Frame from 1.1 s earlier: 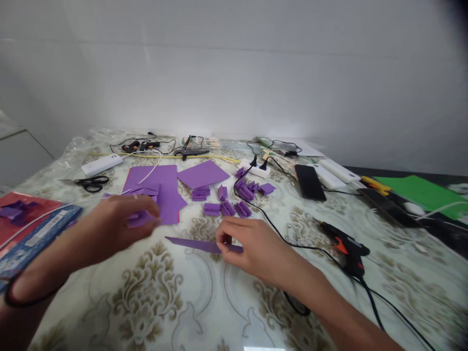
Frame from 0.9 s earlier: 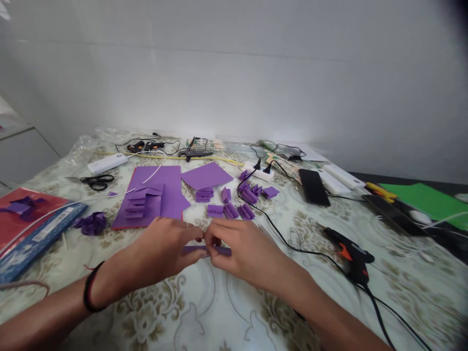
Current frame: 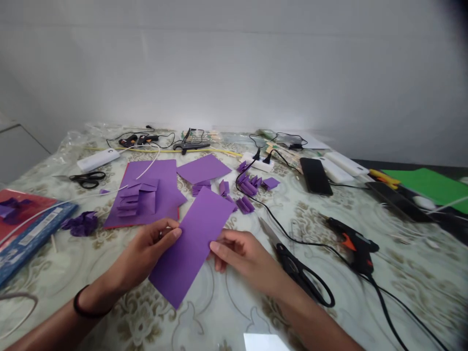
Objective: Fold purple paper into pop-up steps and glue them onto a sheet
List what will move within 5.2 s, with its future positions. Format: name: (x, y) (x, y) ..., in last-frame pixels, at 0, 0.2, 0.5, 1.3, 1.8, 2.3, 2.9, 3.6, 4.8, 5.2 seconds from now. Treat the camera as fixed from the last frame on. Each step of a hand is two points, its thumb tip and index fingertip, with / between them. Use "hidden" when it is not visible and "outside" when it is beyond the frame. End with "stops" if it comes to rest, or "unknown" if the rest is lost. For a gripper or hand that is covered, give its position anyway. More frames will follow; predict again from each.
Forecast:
creased purple paper sheet: (192, 246) (194, 256) (197, 252) (193, 255) (201, 255) (199, 278) (195, 289) (186, 297) (204, 275) (208, 262)
left hand: (185, 229)/(180, 242) (189, 243)/(176, 256) (190, 243)/(187, 246) (185, 241)/(187, 225) (183, 242)/(191, 237) (180, 239)/(185, 253) (193, 262)/(196, 271) (190, 262)/(186, 275) (169, 257)/(172, 259) (184, 251)/(185, 224)
right hand: (205, 242)/(213, 256) (205, 247)/(218, 261) (205, 250)/(218, 267) (210, 249)/(213, 258) (215, 243)/(215, 248) (230, 235)/(216, 252) (203, 262)/(200, 260) (212, 267)/(215, 269) (220, 258)/(218, 261) (221, 237)/(224, 243)

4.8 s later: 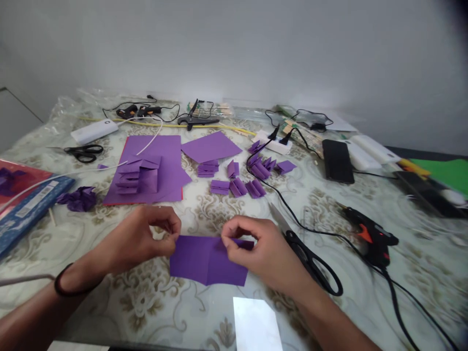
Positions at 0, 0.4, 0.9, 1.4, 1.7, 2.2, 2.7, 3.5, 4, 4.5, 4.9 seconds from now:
creased purple paper sheet: (209, 259) (213, 245) (197, 218) (190, 220) (198, 228) (199, 233) (204, 260) (211, 265) (199, 268) stops
left hand: (171, 239)/(175, 241) (188, 233)/(189, 205) (180, 209)/(172, 194) (180, 207)/(173, 190) (175, 206)/(170, 187) (179, 205)/(174, 190) (189, 227)/(198, 208) (192, 233)/(189, 224) (192, 225)/(188, 209) (192, 226)/(188, 207) (186, 228)/(193, 210)
right hand: (227, 243)/(225, 246) (229, 220)/(232, 226) (218, 249)/(211, 214) (216, 249)/(206, 221) (217, 251)/(210, 211) (219, 243)/(211, 204) (222, 226)/(218, 234) (239, 238)/(224, 228) (220, 228)/(220, 211) (217, 234)/(213, 217) (216, 238)/(209, 217)

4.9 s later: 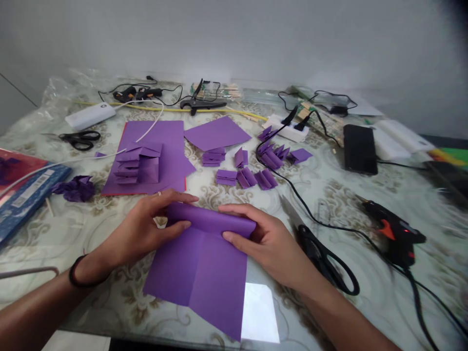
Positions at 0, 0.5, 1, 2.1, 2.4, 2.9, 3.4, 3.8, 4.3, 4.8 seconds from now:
creased purple paper sheet: (201, 265) (202, 261) (202, 262) (202, 257) (203, 259) (203, 259) (210, 251) (203, 241) (210, 235) (211, 233)
left hand: (189, 221)/(197, 202) (189, 224)/(205, 211) (189, 224)/(204, 219) (191, 227)/(204, 214) (190, 222)/(202, 215) (196, 226)/(208, 224) (199, 247)/(209, 235) (194, 272)/(218, 250) (189, 259)/(216, 245) (197, 247)/(215, 242)
right hand: (222, 232)/(213, 210) (220, 235)/(205, 217) (221, 229)/(207, 217) (225, 231)/(208, 223) (225, 231)/(207, 223) (223, 229)/(209, 229) (224, 229)/(211, 227) (224, 264)/(213, 259) (232, 248)/(220, 234) (229, 251)/(218, 233)

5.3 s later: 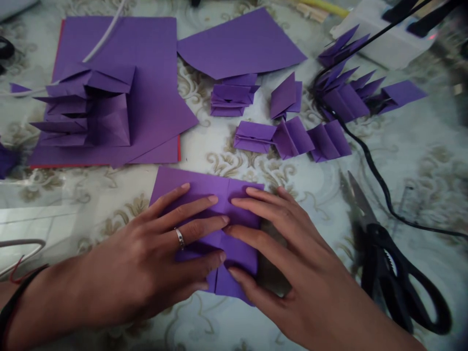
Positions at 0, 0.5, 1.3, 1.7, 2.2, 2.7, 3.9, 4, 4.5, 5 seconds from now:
left hand: (199, 265)/(224, 260) (216, 263)/(221, 257) (214, 263)/(230, 235) (211, 262)/(225, 236) (212, 270)/(223, 235) (216, 274)/(222, 238) (214, 269)/(217, 234) (213, 271)/(216, 234) stops
right hand: (238, 255)/(224, 233) (232, 259)/(232, 224) (230, 260)/(226, 216) (230, 259)/(225, 216) (229, 259)/(223, 218) (226, 259)/(223, 218) (247, 286)/(230, 250) (250, 287)/(233, 249) (252, 314)/(229, 266) (244, 275)/(225, 236)

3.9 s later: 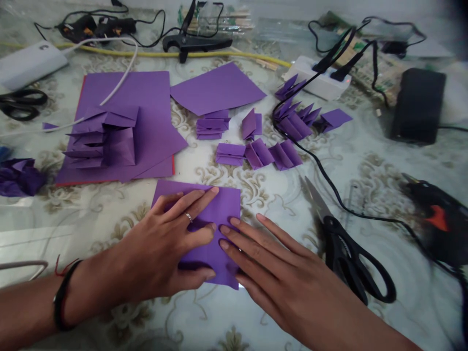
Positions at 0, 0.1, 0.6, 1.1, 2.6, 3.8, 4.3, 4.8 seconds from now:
left hand: (207, 265)/(209, 234) (206, 267)/(208, 234) (206, 268)/(206, 235) (206, 268)/(205, 235) (209, 270)/(214, 225) stops
right hand: (232, 272)/(219, 246) (234, 273)/(221, 244) (237, 295)/(218, 259) (228, 262)/(214, 234) (233, 226)/(236, 204) (248, 311)/(234, 301) (255, 237)/(243, 248) (231, 251)/(218, 236)

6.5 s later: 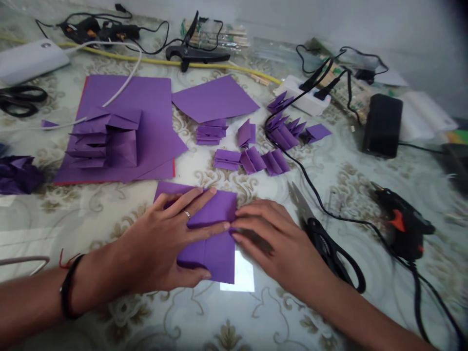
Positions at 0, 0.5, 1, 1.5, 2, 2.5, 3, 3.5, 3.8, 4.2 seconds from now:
right hand: (237, 228)/(230, 228) (241, 197)/(240, 201) (237, 194)/(236, 196) (239, 198)/(234, 205) (235, 215)/(230, 197) (241, 240)/(229, 229) (248, 296)/(229, 283) (237, 271)/(230, 277) (235, 263)/(234, 276) (239, 243)/(239, 256)

